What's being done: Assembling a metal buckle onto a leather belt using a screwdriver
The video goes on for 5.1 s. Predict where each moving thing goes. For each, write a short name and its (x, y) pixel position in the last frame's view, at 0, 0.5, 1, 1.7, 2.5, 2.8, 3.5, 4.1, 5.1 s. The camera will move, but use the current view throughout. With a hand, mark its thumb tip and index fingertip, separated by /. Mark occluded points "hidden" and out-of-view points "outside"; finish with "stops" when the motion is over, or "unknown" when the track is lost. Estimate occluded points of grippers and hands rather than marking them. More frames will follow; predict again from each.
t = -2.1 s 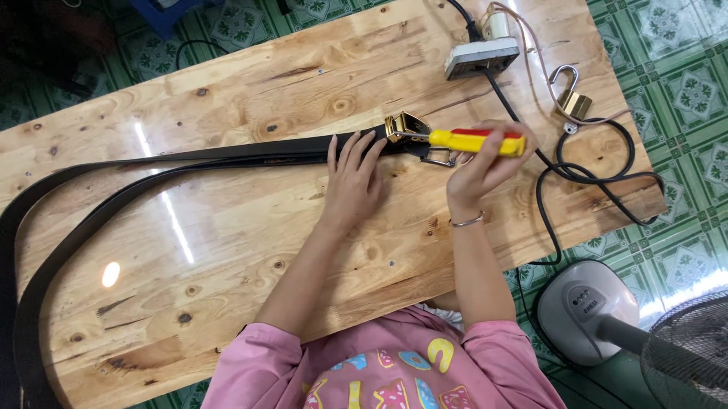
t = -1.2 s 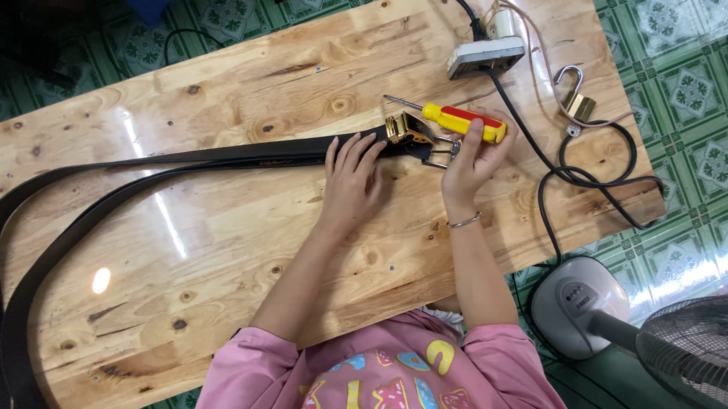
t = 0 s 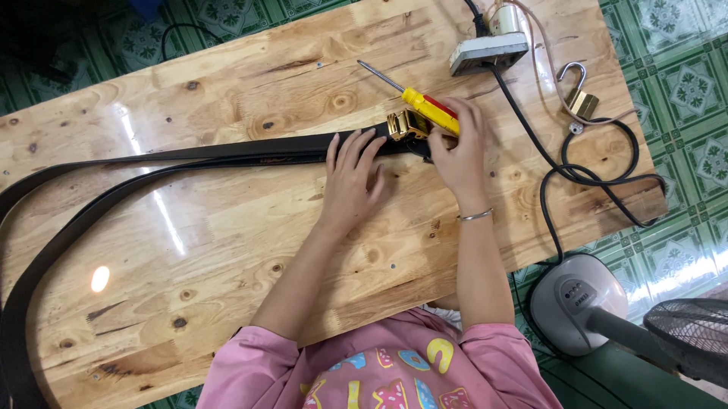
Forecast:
black belt with gold buckle: (114, 160) (115, 158) (118, 157) (125, 154) (123, 156) (119, 157) (122, 160) (126, 150) (122, 153)
left hand: (383, 169)/(386, 139) (385, 168)/(381, 133) (383, 167)/(381, 129) (384, 165)/(385, 145) (370, 159)/(363, 134) (372, 160)/(365, 135) (365, 161)/(371, 145) stops
right hand: (432, 133)/(440, 103) (420, 124)/(423, 117) (424, 124)/(422, 116) (436, 109)/(432, 105) (437, 117)/(436, 111) (410, 129)/(415, 131) (447, 117)/(441, 103) (432, 124)/(433, 116) (447, 116)/(443, 109)

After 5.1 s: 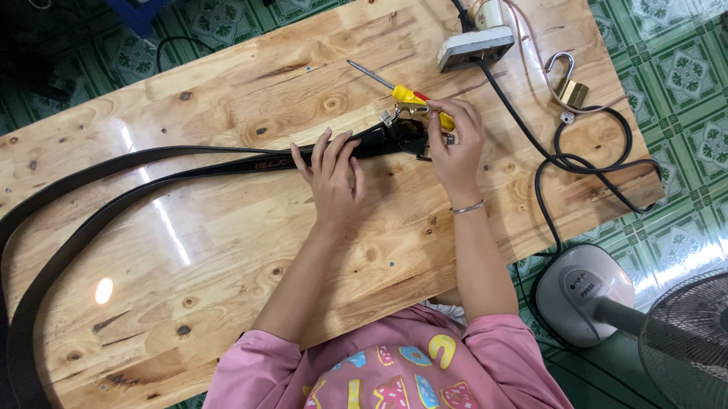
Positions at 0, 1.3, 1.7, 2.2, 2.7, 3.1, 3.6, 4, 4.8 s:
left hand: (352, 159)/(359, 141) (356, 160)/(357, 146) (348, 158)/(353, 139) (350, 156)/(354, 136) (352, 161)/(363, 139) (372, 163)/(369, 132) (379, 163)/(369, 132) (365, 162)/(371, 136) (360, 162)/(369, 144)
right hand: (434, 111)/(430, 104) (428, 117)/(428, 112) (425, 123)/(423, 116) (424, 125)/(425, 117) (427, 126)/(423, 121) (417, 131)/(416, 123) (416, 127)/(414, 114) (425, 122)/(418, 110) (425, 116)/(423, 110)

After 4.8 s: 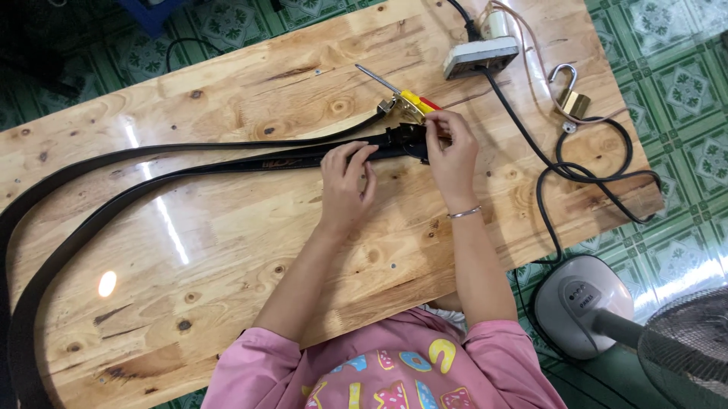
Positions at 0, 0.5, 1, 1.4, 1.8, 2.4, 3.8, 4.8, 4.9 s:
black belt with gold buckle: (121, 155) (71, 171) (74, 169) (81, 167) (80, 167) (75, 171) (85, 182) (78, 179) (82, 177)
left hand: (365, 164)/(375, 146) (368, 165)/(371, 140) (367, 165)/(369, 140) (369, 166)/(370, 141) (364, 166)/(361, 138) (374, 173)/(356, 131) (384, 183)/(385, 156) (376, 199)/(351, 142) (385, 204)/(361, 147)
right hand: (430, 121)/(428, 115) (416, 130)/(409, 124) (411, 132)/(413, 112) (407, 132)/(405, 112) (411, 136)/(415, 112) (401, 145)/(408, 145) (400, 146)/(404, 120) (423, 168)/(429, 160) (414, 174)/(417, 160)

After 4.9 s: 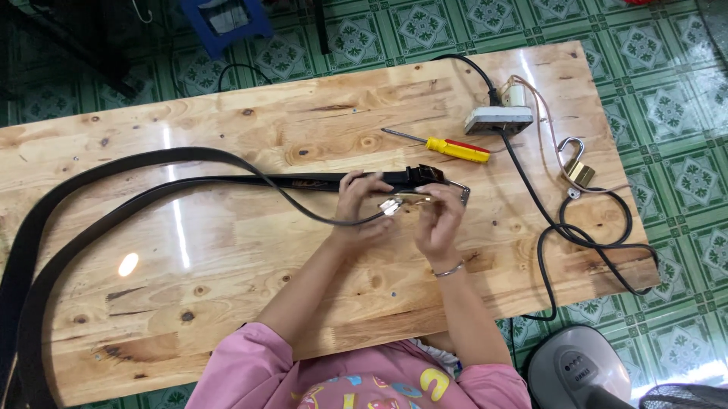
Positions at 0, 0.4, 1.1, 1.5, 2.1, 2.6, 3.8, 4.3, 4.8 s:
black belt with gold buckle: (148, 157) (145, 157) (151, 159) (155, 164) (172, 161) (183, 161) (195, 159) stops
black belt with dark pin buckle: (149, 195) (149, 195) (149, 195) (149, 195) (159, 190) (167, 185) (175, 192) (183, 191) (189, 188)
left hand: (394, 228)/(382, 175) (391, 224)/(387, 194) (383, 186)/(378, 191) (364, 172)/(366, 161) (377, 196)/(395, 170) (388, 180)/(392, 177) (417, 171)/(404, 162) (421, 169)/(416, 167) (410, 174)/(414, 165)
right hand: (424, 205)/(429, 193) (382, 213)/(400, 189) (443, 165)/(444, 160) (439, 163)/(438, 148) (440, 161)/(448, 143) (468, 157)/(465, 151) (433, 188)/(439, 175) (430, 187)/(430, 179) (438, 185)/(444, 169)

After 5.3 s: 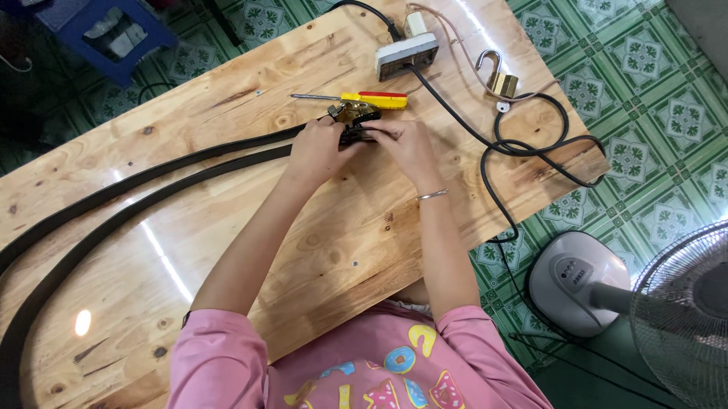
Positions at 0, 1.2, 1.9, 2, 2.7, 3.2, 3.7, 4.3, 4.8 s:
black belt with gold buckle: (106, 195) (113, 188) (113, 189) (112, 189) (108, 189) (59, 212) (27, 224) (30, 220) (41, 217)
black belt with dark pin buckle: (105, 229) (110, 211) (110, 211) (109, 212) (106, 215) (62, 248) (36, 261) (36, 258) (44, 255)
left hand: (358, 144)/(341, 131) (332, 141)/(320, 117) (334, 141)/(326, 122) (336, 142)/(325, 123) (334, 167)/(326, 150) (339, 164)/(332, 142) (325, 193)/(335, 155) (302, 238)/(296, 246) (282, 163)/(306, 157)
right hand: (370, 133)/(362, 125) (363, 128)/(360, 115) (367, 126)/(364, 116) (364, 128)/(364, 110) (356, 164)/(347, 121) (353, 156)/(348, 142) (357, 153)/(346, 138) (355, 150)/(340, 137) (352, 147)/(346, 122)

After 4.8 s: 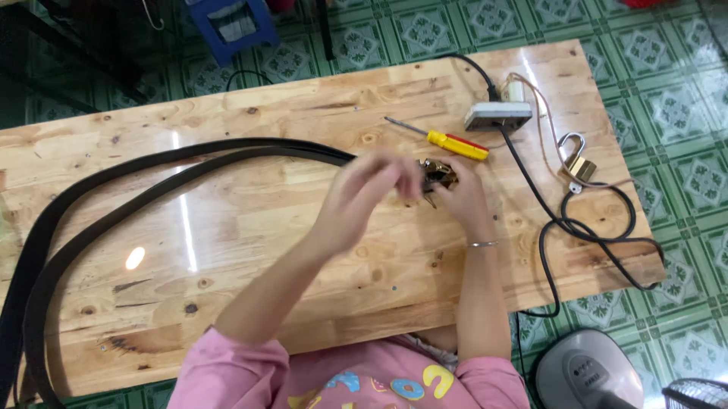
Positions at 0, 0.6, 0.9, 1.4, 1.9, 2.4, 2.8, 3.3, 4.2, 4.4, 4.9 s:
black belt with gold buckle: (162, 157) (159, 160) (153, 161) (156, 158) (172, 152) (188, 147) (192, 148) (183, 149) (193, 147) (195, 148) (199, 148)
black belt with dark pin buckle: (159, 190) (157, 193) (152, 194) (153, 192) (165, 184) (181, 174) (184, 174) (176, 178) (185, 174) stops
left hand: (395, 178)/(412, 179) (384, 164)/(394, 160) (384, 169)/(392, 165) (421, 195)/(418, 158) stops
right hand: (431, 181)/(433, 158) (432, 183)/(432, 157) (432, 184)/(431, 159) (433, 185)/(431, 160) (432, 191)/(440, 160) (445, 182)/(449, 158) (447, 182)/(453, 159) (428, 172)/(429, 162) (441, 185)/(444, 172) (433, 192)/(438, 172) (434, 191)/(440, 181)

